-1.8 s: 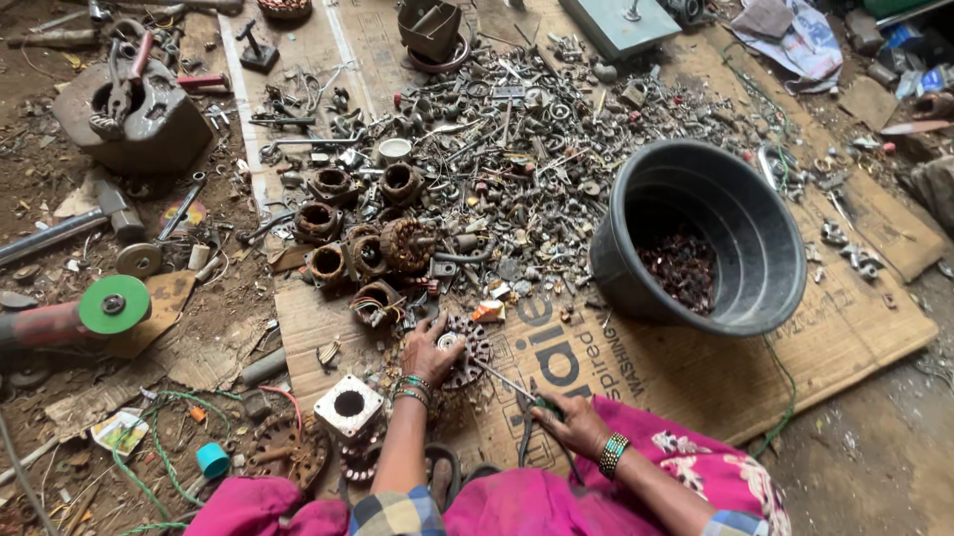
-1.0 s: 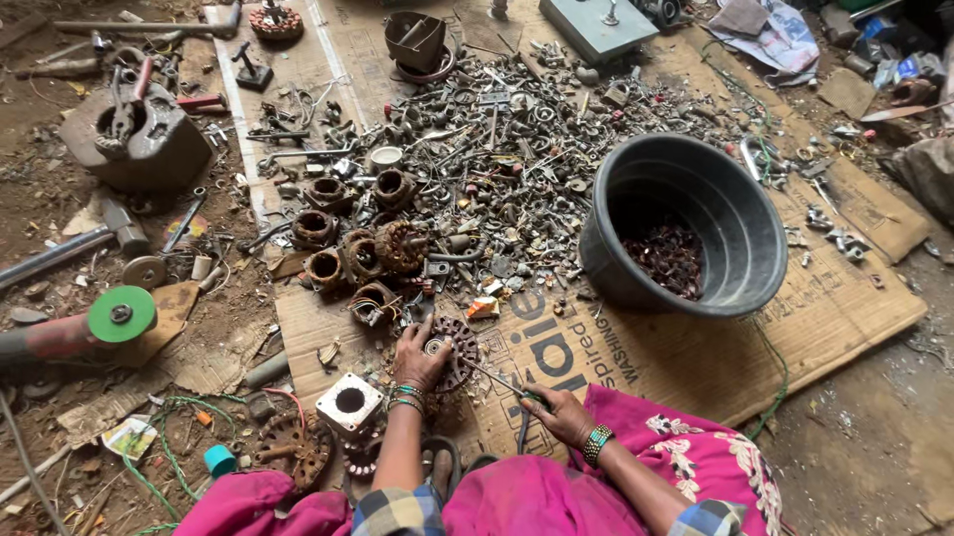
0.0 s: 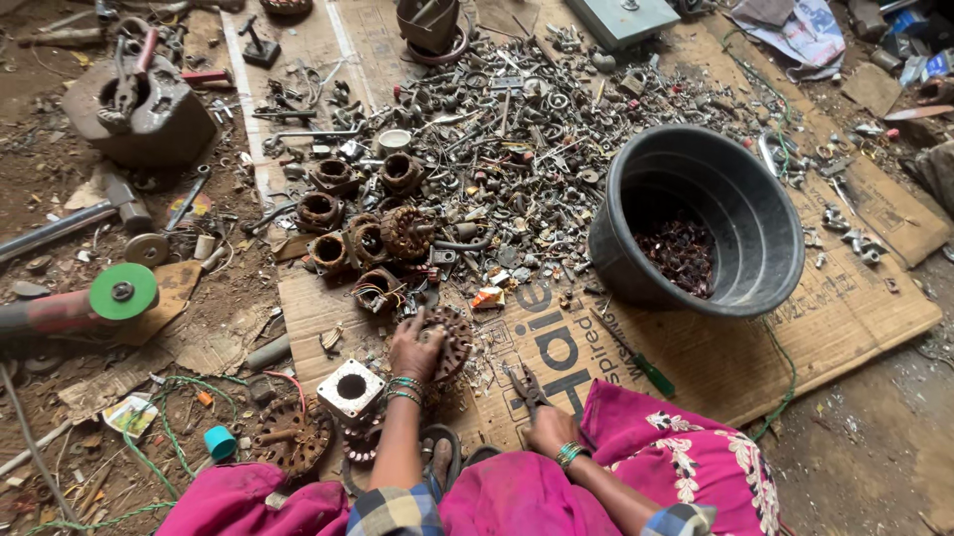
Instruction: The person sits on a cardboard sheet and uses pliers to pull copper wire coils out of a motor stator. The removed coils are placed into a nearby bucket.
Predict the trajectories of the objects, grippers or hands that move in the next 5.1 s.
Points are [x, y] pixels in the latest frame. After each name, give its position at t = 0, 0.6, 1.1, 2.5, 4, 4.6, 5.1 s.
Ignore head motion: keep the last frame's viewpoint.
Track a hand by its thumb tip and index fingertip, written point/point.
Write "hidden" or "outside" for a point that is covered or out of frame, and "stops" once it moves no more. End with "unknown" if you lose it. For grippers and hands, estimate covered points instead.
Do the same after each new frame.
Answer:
round slotted motor stator: [441, 342] [458, 338] [470, 345] [480, 347] [488, 343] [493, 333] [479, 338]
dark metal pliers: [535, 402] [518, 386] [507, 369] [524, 391] [510, 379] [523, 376] [512, 375]
left hand: [438, 331]/[422, 308] [466, 324]/[447, 302] [474, 316]/[465, 301] [477, 319]/[472, 307] [481, 317]/[469, 300] [514, 331]/[476, 299] [492, 332]/[465, 301]
right hand: [521, 419]/[537, 422] [527, 387]/[529, 392] [520, 375]/[538, 388] [540, 422]/[532, 386] [540, 400]/[526, 382] [554, 406]/[568, 399] [553, 415]/[547, 414]

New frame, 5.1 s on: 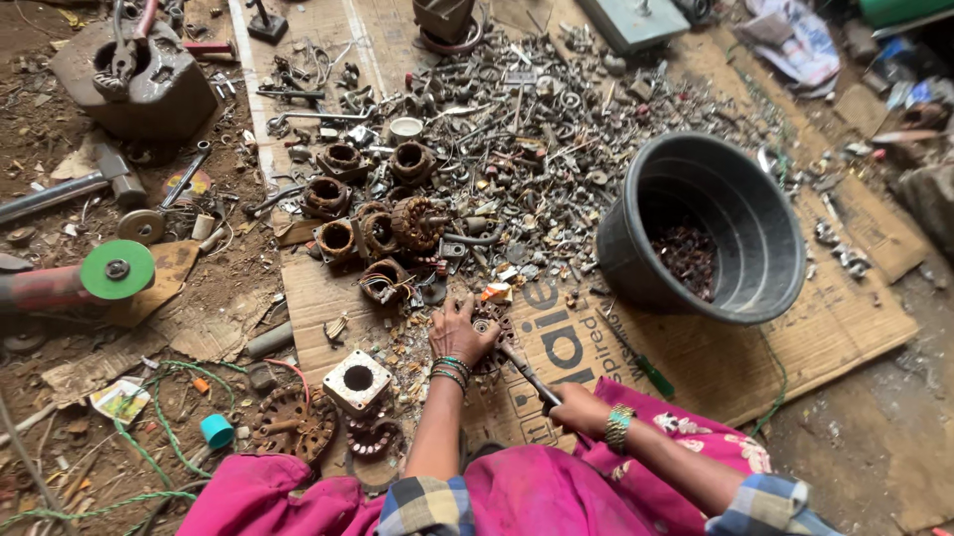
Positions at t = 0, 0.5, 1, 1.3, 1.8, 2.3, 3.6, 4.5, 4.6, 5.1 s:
round slotted motor stator: [484, 333] [484, 336] [452, 334] [464, 336] [468, 334] [463, 336] [467, 350] [479, 351] [478, 349] [439, 344]
dark metal pliers: [526, 372] [525, 394] [479, 376] [497, 379] [493, 385] [495, 380] [498, 393] [512, 378] [511, 374] [521, 339]
left hand: [498, 328]/[471, 296] [498, 332]/[475, 299] [449, 318]/[429, 301] [470, 321]/[448, 298] [470, 325]/[453, 302] [467, 309]/[446, 292] [456, 303]/[446, 312] [470, 304]/[454, 309] [472, 299]/[453, 305] [421, 306]/[416, 327]
right hand: [557, 413]/[550, 412] [548, 431]/[525, 418] [493, 416]/[469, 393] [508, 411]/[497, 405] [503, 429]/[492, 397] [507, 419]/[495, 397] [504, 416]/[507, 418] [525, 416]/[524, 408] [526, 414]/[526, 408] [521, 369]/[529, 349]

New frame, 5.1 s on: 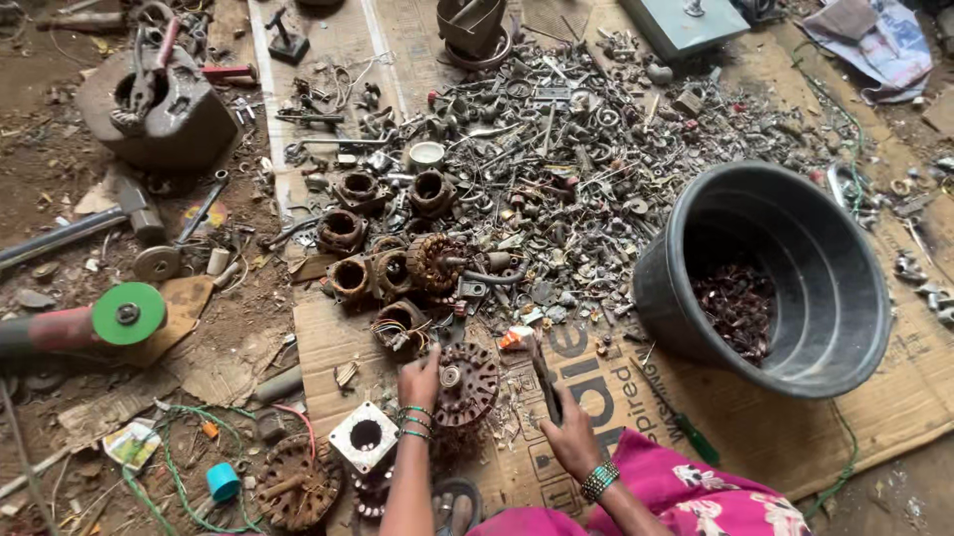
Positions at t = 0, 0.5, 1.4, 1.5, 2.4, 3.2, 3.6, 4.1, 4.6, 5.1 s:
round slotted motor stator: [458, 384] [472, 384] [518, 400] [514, 396] [497, 414] [528, 395] [502, 397] [492, 385] [495, 380] [484, 387]
green-handled screwdriver: [680, 421] [680, 421] [680, 421] [680, 421] [680, 421] [680, 421] [680, 421] [584, 474] [554, 470] [546, 469]
dark metal pliers: [546, 381] [723, 320] [727, 354] [718, 354] [583, 445] stops
left hand: [439, 344]/[434, 363] [457, 339]/[446, 347] [519, 352]/[500, 353] [512, 353]/[494, 363] [508, 363]/[490, 374] [524, 354]/[501, 356] [489, 360]/[491, 353] [468, 348]/[462, 347] [466, 349]/[467, 346] [461, 349]/[456, 352]
right hand: [543, 421]/[554, 397] [713, 330]/[683, 333] [732, 358]/[714, 353] [714, 375]/[700, 365] [574, 451]/[574, 438] [540, 431]/[531, 425] [658, 420]/[677, 403] [597, 491]/[596, 464] [564, 488]/[564, 466] [552, 486]/[559, 459]

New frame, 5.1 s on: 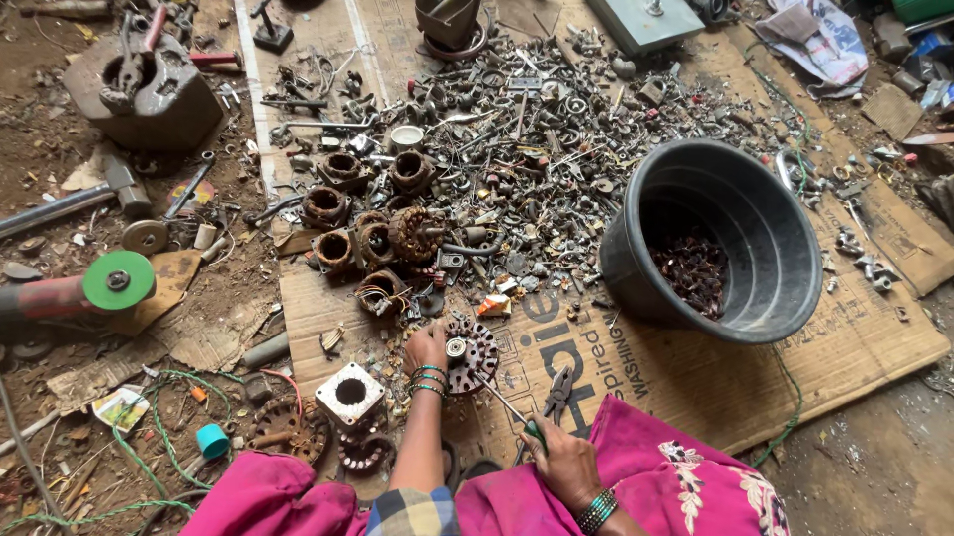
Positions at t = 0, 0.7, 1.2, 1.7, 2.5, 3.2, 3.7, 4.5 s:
round slotted motor stator: [464, 356] [454, 359] [471, 358] [481, 361] [487, 362] [487, 361] [491, 361] [499, 367]
green-handled screwdriver: [520, 418] [557, 407] [654, 395] stops
dark metal pliers: [556, 402] [556, 402] [551, 404] [557, 408] [531, 422] [526, 412] [531, 421] [532, 422]
left hand: [441, 320]/[436, 325] [427, 323]/[428, 334] [441, 319]/[438, 326] [463, 318]/[455, 321] [463, 317]/[460, 330] [459, 318]/[455, 334] [465, 320]/[459, 337] [482, 327]/[475, 340]
right hand: [526, 437]/[533, 415] [566, 426]/[563, 404] [527, 418]/[556, 423] [536, 427]/[553, 427] [546, 428]/[560, 451] [538, 420]/[546, 436] [544, 452]/[542, 427] [544, 451]/[554, 458]

